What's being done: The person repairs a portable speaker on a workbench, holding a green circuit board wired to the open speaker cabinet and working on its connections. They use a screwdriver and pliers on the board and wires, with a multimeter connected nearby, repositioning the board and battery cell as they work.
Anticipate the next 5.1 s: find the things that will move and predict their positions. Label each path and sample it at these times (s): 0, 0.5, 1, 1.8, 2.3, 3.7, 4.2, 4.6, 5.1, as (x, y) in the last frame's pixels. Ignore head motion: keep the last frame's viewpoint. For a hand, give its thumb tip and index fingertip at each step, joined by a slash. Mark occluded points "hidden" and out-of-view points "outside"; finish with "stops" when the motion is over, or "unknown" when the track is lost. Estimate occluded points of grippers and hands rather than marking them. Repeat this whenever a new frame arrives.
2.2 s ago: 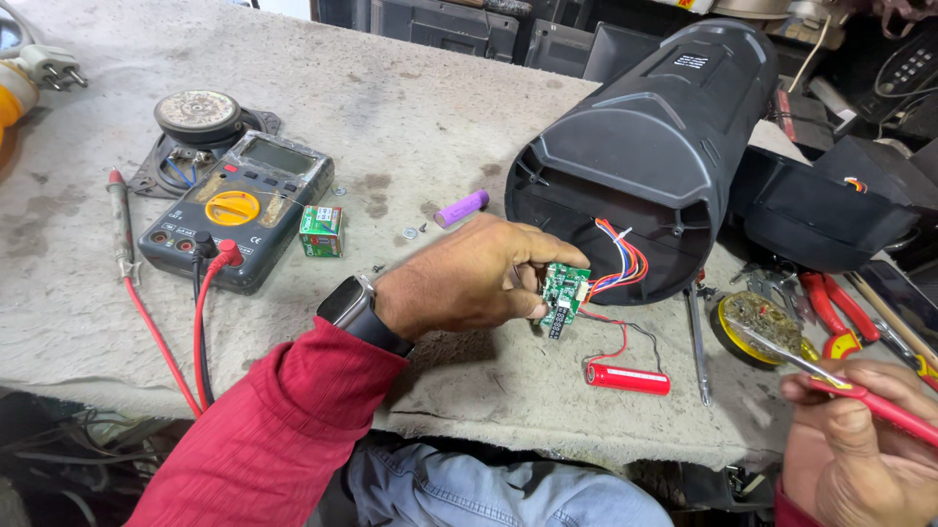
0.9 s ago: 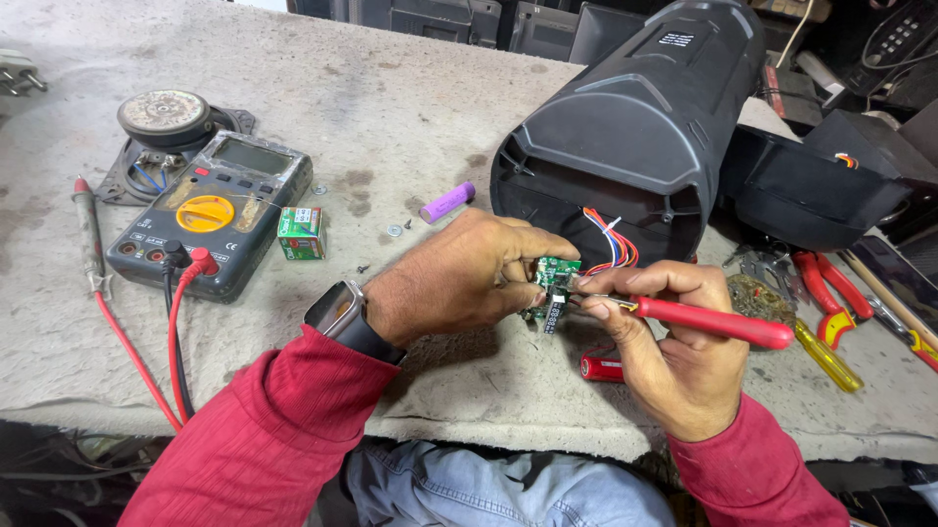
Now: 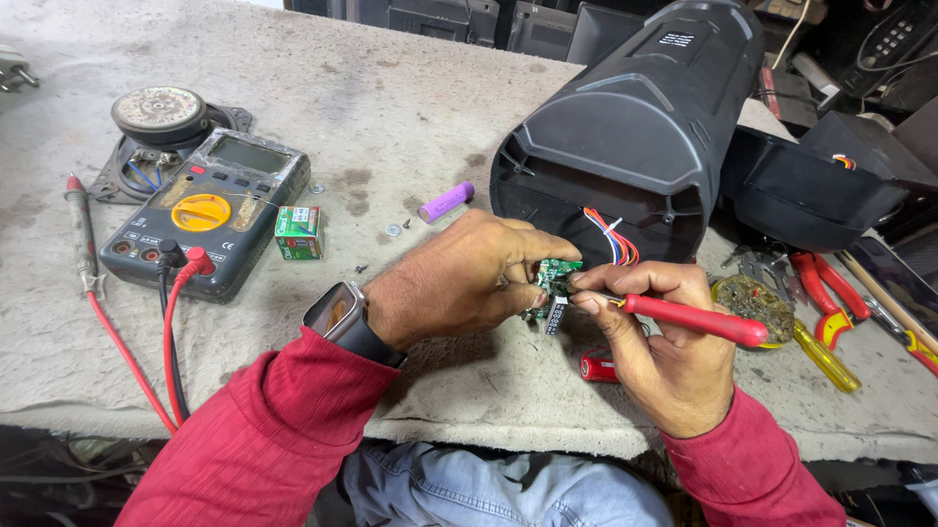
red-handled long-nose pliers: (657, 309) (650, 312) (647, 310) (668, 275) (655, 287) (634, 269) (625, 260) (677, 262) (724, 320)
right hand: (590, 301)/(627, 281) (585, 301)/(619, 282) (575, 296)/(588, 281) (593, 283)/(603, 275) (586, 292)/(600, 284) (578, 298)/(588, 280) (581, 294)/(594, 282) (604, 283)/(603, 284) (641, 313)/(665, 296)

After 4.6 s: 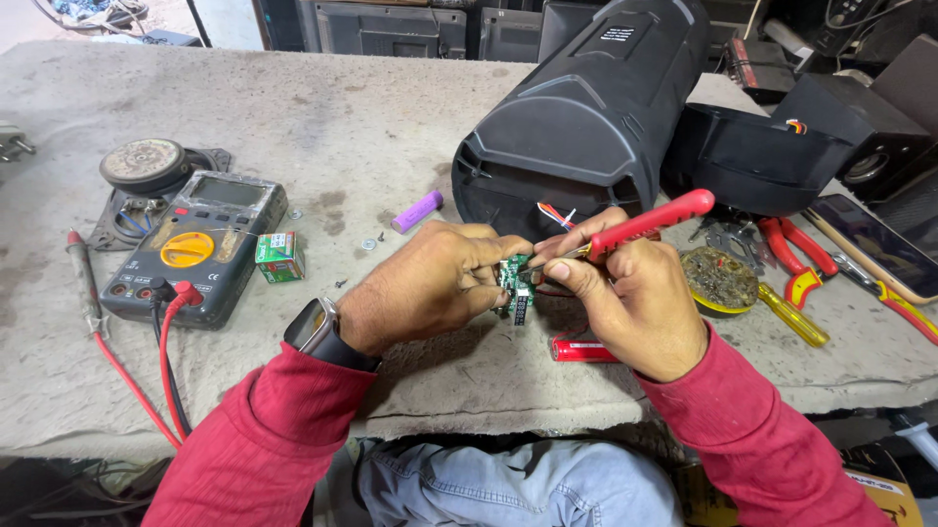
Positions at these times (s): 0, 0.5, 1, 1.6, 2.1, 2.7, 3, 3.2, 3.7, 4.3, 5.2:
red-handled long-nose pliers: (619, 234) (668, 281) (658, 279) (667, 317) (685, 336) (661, 337) (642, 332) (628, 327) (605, 317) (602, 312) (628, 292)
left hand: (501, 300)/(535, 252) (496, 280)/(536, 238) (489, 270)/(530, 232) (497, 280)/(529, 236) (501, 270)/(531, 233) (503, 275)/(533, 241) (502, 272)/(535, 243) (501, 273)/(532, 241) (501, 271)/(529, 241) (499, 271)/(528, 240) (505, 273)/(534, 248)
right hand: (557, 262)/(557, 263) (595, 285)/(615, 267) (591, 286)/(608, 268) (610, 319)/(611, 308) (655, 347)/(644, 312) (660, 350)/(661, 318) (637, 351)/(650, 321) (619, 344)/(636, 314) (595, 331)/(611, 301) (592, 326)/(605, 296) (622, 303)/(634, 284)

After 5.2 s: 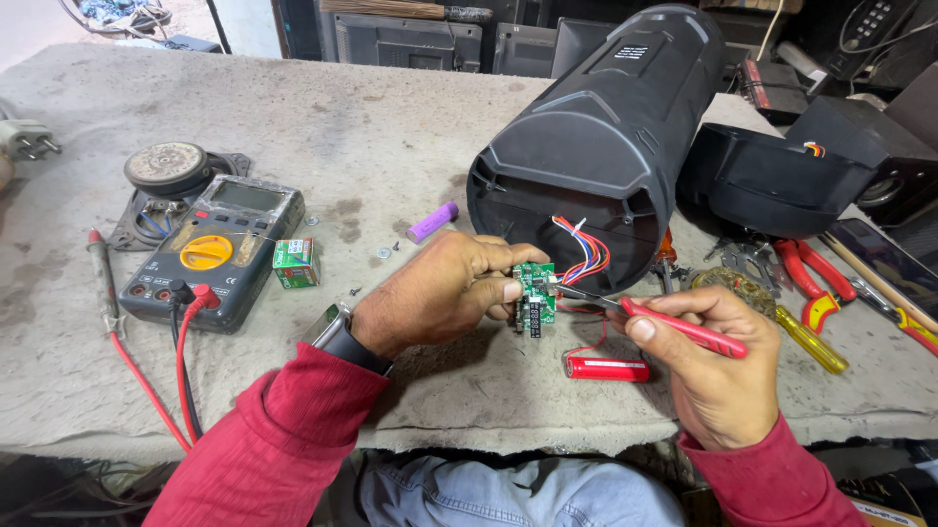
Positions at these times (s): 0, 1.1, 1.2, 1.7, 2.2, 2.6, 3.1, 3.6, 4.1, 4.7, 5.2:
red-handled long-nose pliers: (646, 313) (625, 336) (625, 336) (626, 332) (632, 299) (639, 309) (662, 326) (677, 323) (702, 335) (710, 338) (710, 343)
left hand: (521, 290)/(551, 265) (521, 293)/(551, 268) (522, 293)/(550, 268) (521, 295)/(549, 266) (520, 298)/(549, 262) (523, 295)/(552, 263) (521, 297)/(554, 257) (507, 295)/(556, 251) (505, 301)/(557, 253) (506, 321)/(552, 247) (514, 327)/(555, 247)
right hand: (640, 325)/(652, 306) (611, 352)/(633, 334) (611, 351)/(633, 334) (613, 346)/(632, 327) (638, 300)/(643, 292) (651, 311)/(656, 301) (665, 333)/(675, 312) (685, 329)/(691, 316) (724, 336)/(719, 331) (730, 344)/(728, 337) (735, 353)/(730, 342)

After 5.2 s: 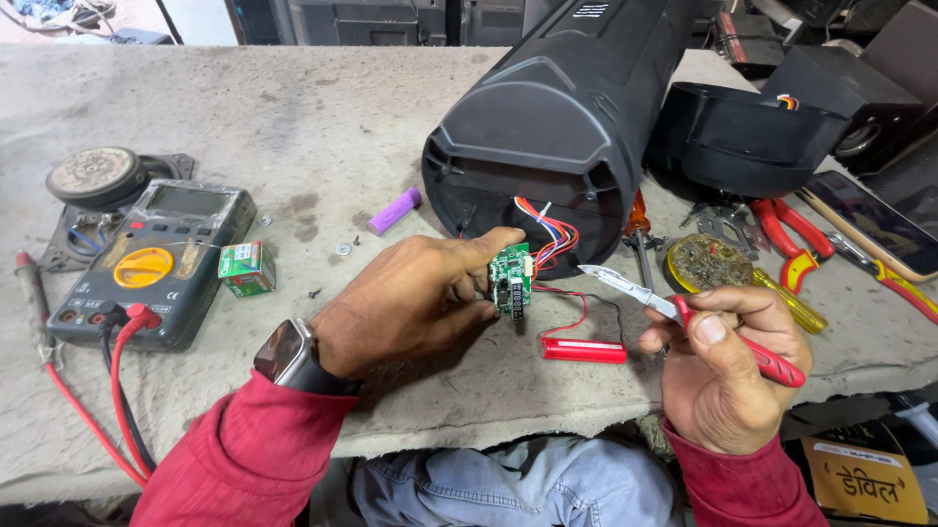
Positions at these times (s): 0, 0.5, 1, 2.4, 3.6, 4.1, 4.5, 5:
red-handled long-nose pliers: (687, 315) (687, 318) (630, 316) (606, 339) (590, 303) (603, 289) (608, 292) (619, 310)
left hand: (484, 316)/(520, 228) (488, 320)/(528, 235) (493, 313)/(528, 238) (497, 302)/(523, 244) (492, 294)/(518, 244) (500, 295)/(529, 248) (498, 297)/(536, 257) (494, 296)/(520, 252)
right hand: (713, 324)/(707, 312) (709, 323)/(704, 311) (635, 328)/(640, 305) (594, 343)/(592, 310) (573, 316)/(559, 286) (590, 307)/(556, 263) (601, 308)/(559, 267) (610, 329)/(592, 292)

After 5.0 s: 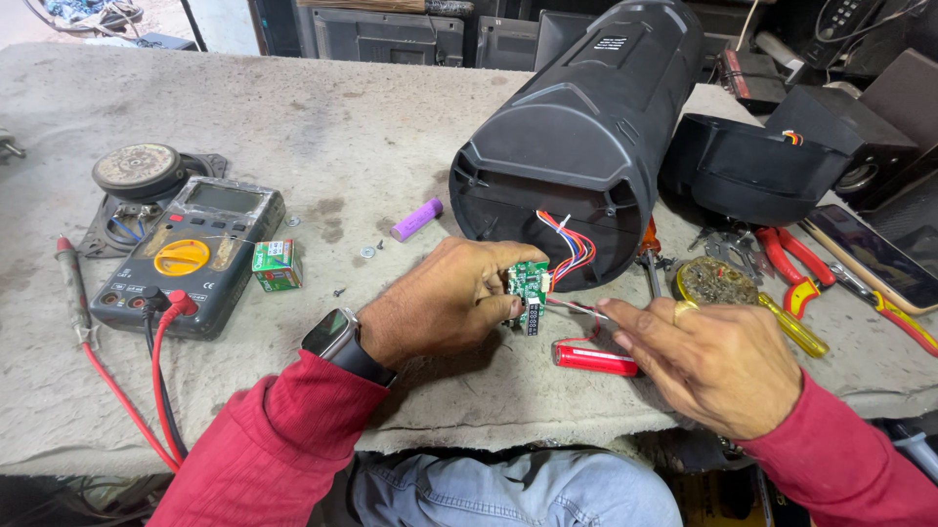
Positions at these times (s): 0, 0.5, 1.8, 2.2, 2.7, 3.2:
red-handled long-nose pliers: (633, 325) (712, 348) (683, 321) stops
yellow-handled screwdriver: (783, 318) (783, 318) (856, 317) (641, 360) (577, 332) (580, 327)
right hand: (624, 343)/(608, 306) (694, 351)/(706, 322) (854, 333)/(849, 332) (643, 377)/(647, 341) (582, 347)/(578, 318) (582, 342)/(577, 310)

